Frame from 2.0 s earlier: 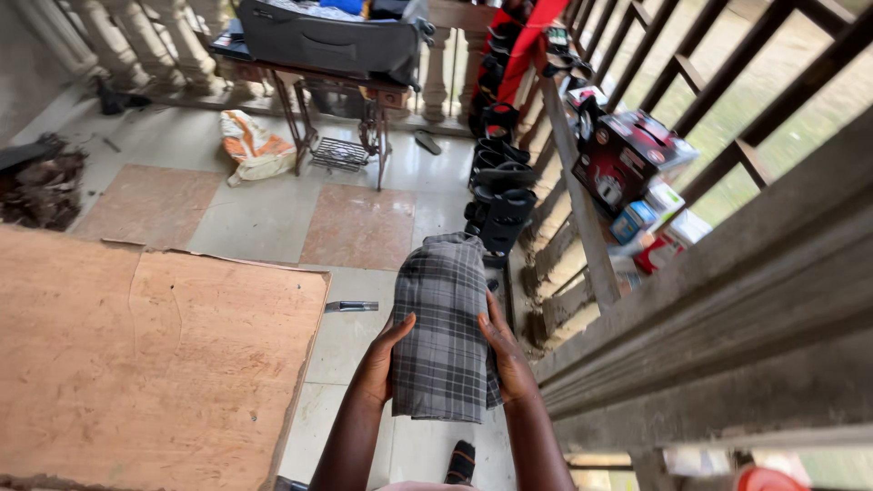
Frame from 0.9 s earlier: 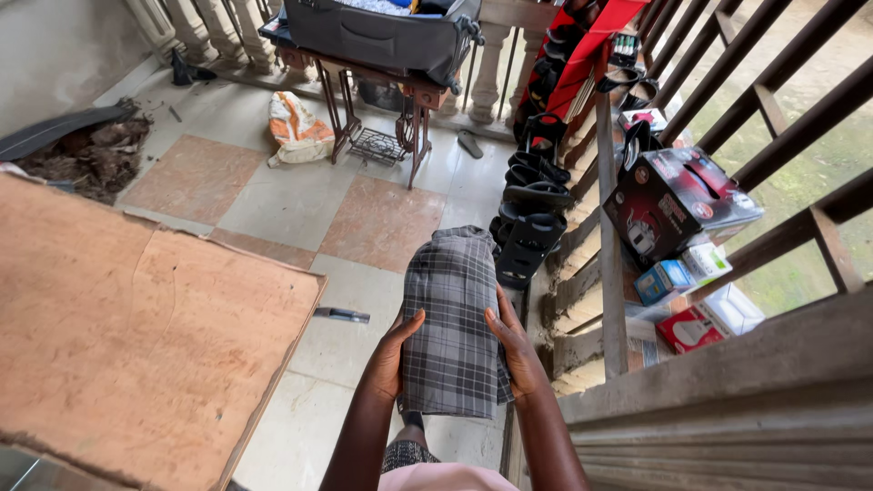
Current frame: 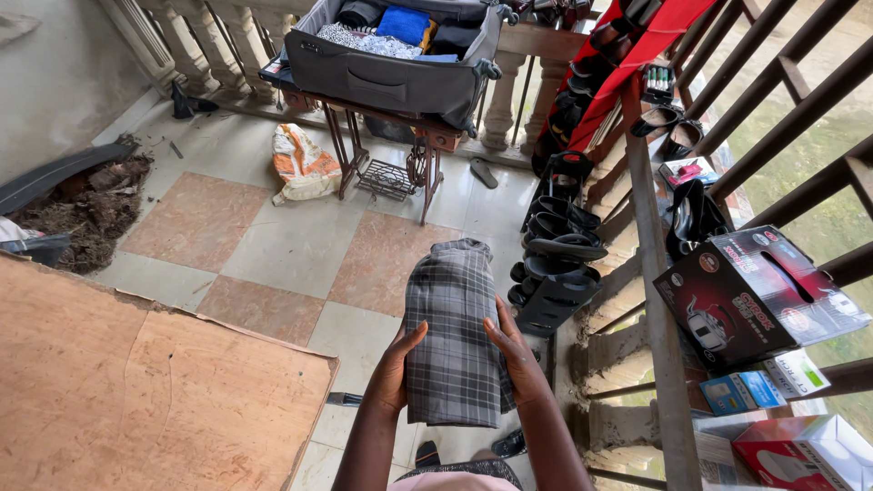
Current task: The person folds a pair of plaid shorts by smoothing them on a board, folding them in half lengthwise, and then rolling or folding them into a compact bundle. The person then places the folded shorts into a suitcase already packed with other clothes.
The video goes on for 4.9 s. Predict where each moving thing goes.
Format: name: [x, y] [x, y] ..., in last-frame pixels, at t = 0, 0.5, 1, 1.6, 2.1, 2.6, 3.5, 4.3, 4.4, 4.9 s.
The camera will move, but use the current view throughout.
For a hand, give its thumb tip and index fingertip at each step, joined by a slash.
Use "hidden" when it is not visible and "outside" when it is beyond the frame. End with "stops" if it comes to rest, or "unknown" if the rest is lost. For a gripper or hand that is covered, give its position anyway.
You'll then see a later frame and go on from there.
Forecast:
folded gray plaid shorts: [453, 336] [421, 277] [429, 191] [434, 157] [410, 104] [386, 43] [380, 1] outside outside outside
left hand: [422, 325]/[430, 309] [391, 267]/[398, 262] [404, 182]/[405, 189] [412, 149]/[407, 166] [394, 89]/[396, 108] [370, 28]/[376, 49] outside/[368, 12] outside outside outside
right hand: [488, 321]/[495, 297] [449, 254]/[450, 238] [454, 164]/[448, 155] [455, 129]/[448, 126] [427, 80]/[429, 82] [399, 20]/[404, 23] outside outside outside outside

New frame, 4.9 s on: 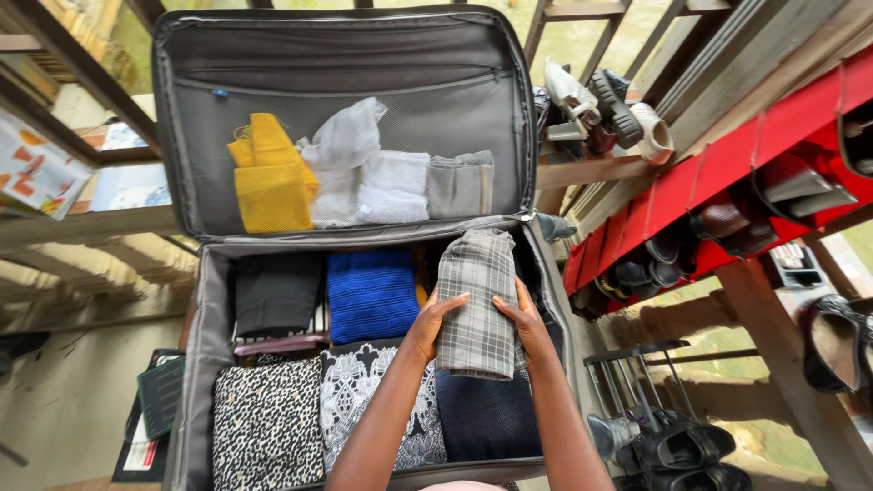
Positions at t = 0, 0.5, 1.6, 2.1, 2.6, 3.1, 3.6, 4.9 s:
folded gray plaid shorts: [476, 306] [484, 293] [485, 273] [489, 280] [487, 290] [491, 296] [490, 302] [483, 304]
left hand: [465, 296]/[458, 276] [475, 276]/[460, 268] [481, 261]/[465, 233] [482, 268]/[481, 241] [485, 281]/[477, 256] [493, 290]/[480, 252] [490, 297]/[487, 253] [488, 311]/[476, 265]
right hand: [496, 299]/[505, 271] [496, 283]/[516, 264] [487, 247]/[494, 231] [489, 247]/[494, 229] [485, 257]/[483, 245] [495, 261]/[501, 251] [497, 266]/[500, 267] [480, 264]/[482, 251]

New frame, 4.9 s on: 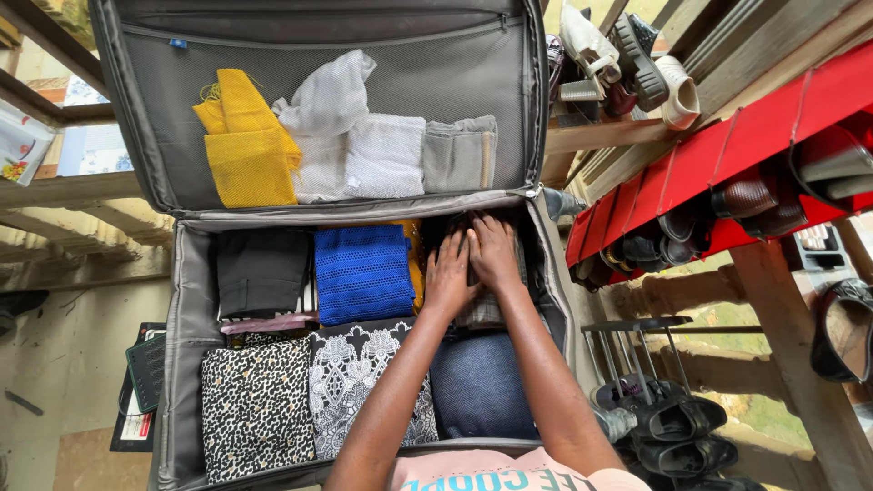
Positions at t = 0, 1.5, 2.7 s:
left hand: [481, 284]/[466, 232] [502, 312]/[473, 244] [496, 316]/[471, 247]
right hand: [471, 232]/[473, 215] [488, 225]/[500, 224] [490, 237]/[493, 225]

